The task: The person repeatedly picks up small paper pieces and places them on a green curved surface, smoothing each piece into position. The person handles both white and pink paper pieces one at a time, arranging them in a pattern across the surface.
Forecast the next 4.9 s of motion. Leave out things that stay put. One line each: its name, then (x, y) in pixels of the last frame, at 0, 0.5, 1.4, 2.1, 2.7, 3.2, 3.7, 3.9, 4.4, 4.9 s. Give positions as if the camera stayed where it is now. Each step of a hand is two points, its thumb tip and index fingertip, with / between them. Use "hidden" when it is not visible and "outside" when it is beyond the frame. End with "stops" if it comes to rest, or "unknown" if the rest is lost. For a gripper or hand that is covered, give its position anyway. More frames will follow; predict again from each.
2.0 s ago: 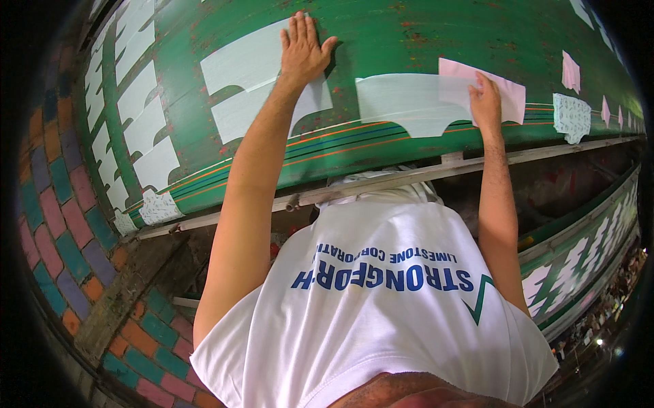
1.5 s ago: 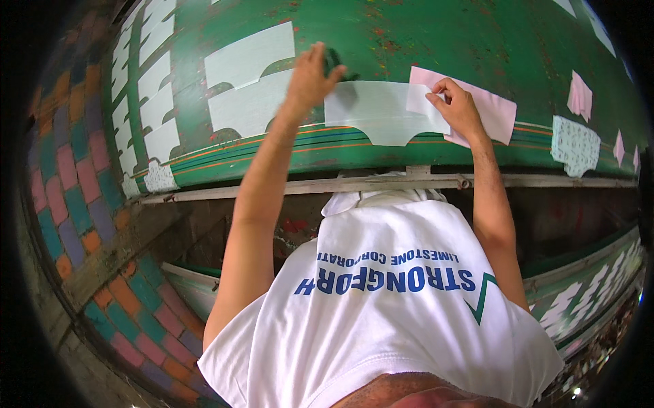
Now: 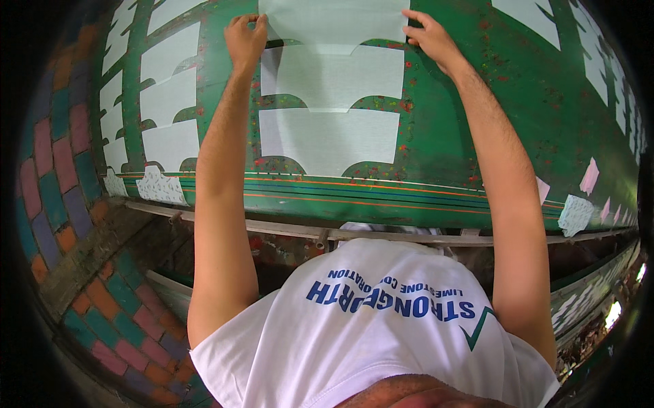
white cut-out piece: (333, 18) (357, 22) (338, 14) stops
pink cut-out piece: (542, 190) (542, 190) (515, 187) (516, 191) (524, 195) (522, 189) (539, 207) (555, 215) (562, 216) (557, 233)
left hand: (264, 17)/(258, 18) (345, 4)/outside (302, 78)/(270, 60) (451, 167)/(438, 148) (485, 145)/(487, 138) (483, 145)/(485, 142) (491, 165)/(499, 162) (513, 183)/(522, 180) (522, 198)/(530, 195) (527, 228)/(532, 227)
right hand: (402, 29)/(401, 14) (403, 37)/(407, 13) (526, 159)/(525, 152) (540, 179)/(544, 170) (534, 182)/(537, 181) (540, 182)/(541, 185) (552, 195)/(551, 190) (568, 200)/(568, 195) (572, 201)/(575, 199) (571, 196)/(570, 192)

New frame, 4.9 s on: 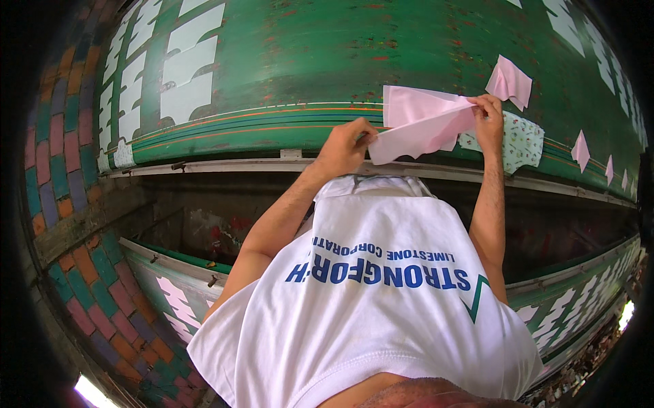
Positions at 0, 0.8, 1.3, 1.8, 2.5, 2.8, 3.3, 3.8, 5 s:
pink cut-out piece: (421, 134) (323, 83) (322, 75) (330, 74) stops
pink cut-out piece: hidden (384, 107) (386, 104) (387, 106) (426, 116) (436, 116) (444, 127) (429, 110) (331, 29)
left hand: (368, 139)/(372, 134) (285, 77)/(284, 71) (286, 72)/(288, 64) (305, 72)/(289, 53) (404, 91)/(394, 58) (337, 77)/(319, 56) (424, 114)/(414, 88) (422, 86)/(414, 73) (282, 31)/(281, 26)
right hand: (475, 107)/(469, 100) (382, 58)/(388, 62) (383, 51)/(391, 54) (381, 51)/(389, 54) (432, 79)/(431, 83) (439, 80)/(434, 84) (437, 91)/(423, 92) (437, 134)/(432, 139) (389, 32)/(388, 15)

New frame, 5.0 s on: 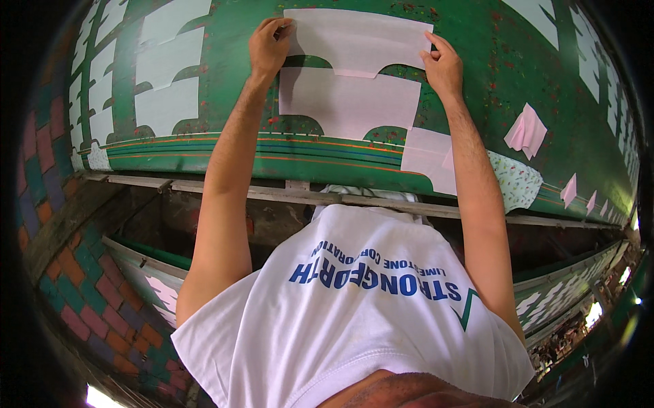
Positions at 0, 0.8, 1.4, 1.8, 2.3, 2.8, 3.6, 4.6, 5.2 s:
pink cut-out piece: (430, 158) (430, 158) (436, 158) (447, 159) (451, 158) (387, 69) outside outside outside
left hand: (290, 28)/(290, 20) (434, 69)/(420, 32) (405, 137)/(413, 129) (399, 130)/(406, 124) (406, 133)/(406, 130) (311, 38)/(314, 34) outside (432, 29)/outside (464, 142)/(458, 126)
right hand: (421, 52)/(424, 32) (439, 88)/(444, 68) (465, 148)/(465, 144) (490, 158)/(489, 155) (493, 151)/(495, 147) (461, 80)/(451, 70) (419, 6)/outside (487, 137)/(491, 125) (530, 179)/(539, 170)

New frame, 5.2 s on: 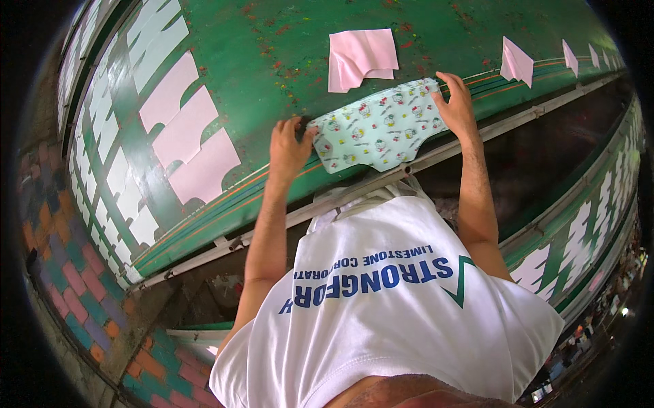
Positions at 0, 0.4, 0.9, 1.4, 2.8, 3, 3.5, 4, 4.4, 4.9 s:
stack of mint patterned pieces: (380, 126) (380, 127) (385, 129) (288, 177) (254, 194) stops
creased pink cut-out piece: (362, 58) (362, 58) (362, 58) (362, 58) (370, 99) (438, 89) (465, 78) (464, 76) (473, 77) (463, 129)
left hand: (309, 128)/(296, 118) (326, 132)/(313, 122) (340, 138)/(328, 128) (233, 194)/(216, 186) (364, 125)/(337, 108) (430, 108)/(417, 95) (440, 106)/(429, 91) (448, 106)/(441, 95) (434, 108)/(427, 101) (445, 116)/(450, 105)
right hand: (434, 92)/(438, 73) (423, 97)/(421, 82) (427, 116)/(427, 100) (333, 145)/(318, 116) (391, 101)/(385, 89) (447, 86)/(440, 75) (476, 61)/(478, 60) (475, 57)/(475, 54) (484, 58)/(484, 56) (463, 115)/(460, 106)

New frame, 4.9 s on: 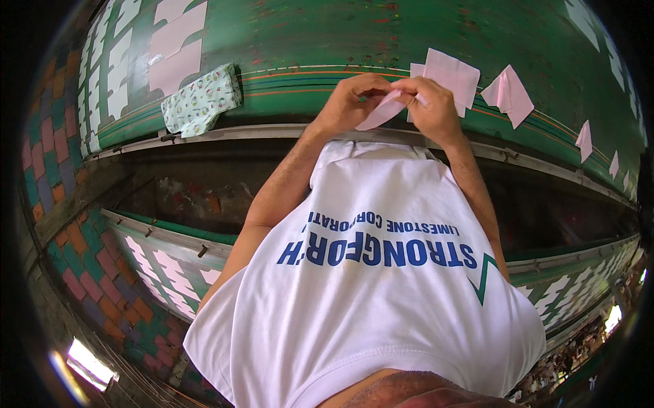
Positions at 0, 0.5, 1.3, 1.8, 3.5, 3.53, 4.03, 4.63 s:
creased pink cut-out piece: (384, 109) (359, 91) (321, 37) stops
creased pink cut-out piece: (451, 76) (451, 76) (451, 76) (451, 76) (447, 83) (447, 83) (493, 73) (327, 7)
left hand: (381, 95)/(391, 85) (327, 90)/(323, 90) (279, 21)/(272, 17) (295, 31)/(283, 13) (427, 63)/(435, 58) (428, 64)/(436, 59) (465, 88)/(470, 79) (284, 9)/outside
right hand: (395, 98)/(396, 88) (407, 70)/(404, 64) (389, 42)/(394, 21) (389, 45)/(389, 19) (458, 76)/(459, 72) (458, 75)/(460, 72) (508, 62)/(505, 49) (391, 12)/outside

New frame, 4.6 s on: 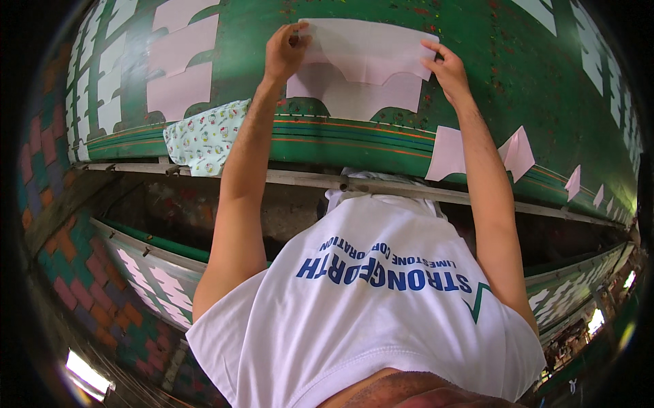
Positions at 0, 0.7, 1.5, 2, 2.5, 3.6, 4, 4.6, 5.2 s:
creased pink cut-out piece: (363, 49) (369, 28) stops
creased pink cut-out piece: (447, 154) (447, 154) (450, 151) (451, 151) (455, 153) (413, 48) outside outside outside
left hand: (310, 38)/(307, 25) (335, 21)/outside (444, 81)/(447, 57) (445, 127)/(451, 126) (451, 132)/(457, 129) (359, 55)/(360, 52) outside outside (445, 26)/(431, 3)
right hand: (423, 60)/(422, 43) (416, 42)/(421, 21) (472, 136)/(475, 135) (467, 134)/(470, 134) (470, 134)/(472, 131) (473, 34)/(465, 32) (422, 1)/outside outside (513, 135)/(517, 126)

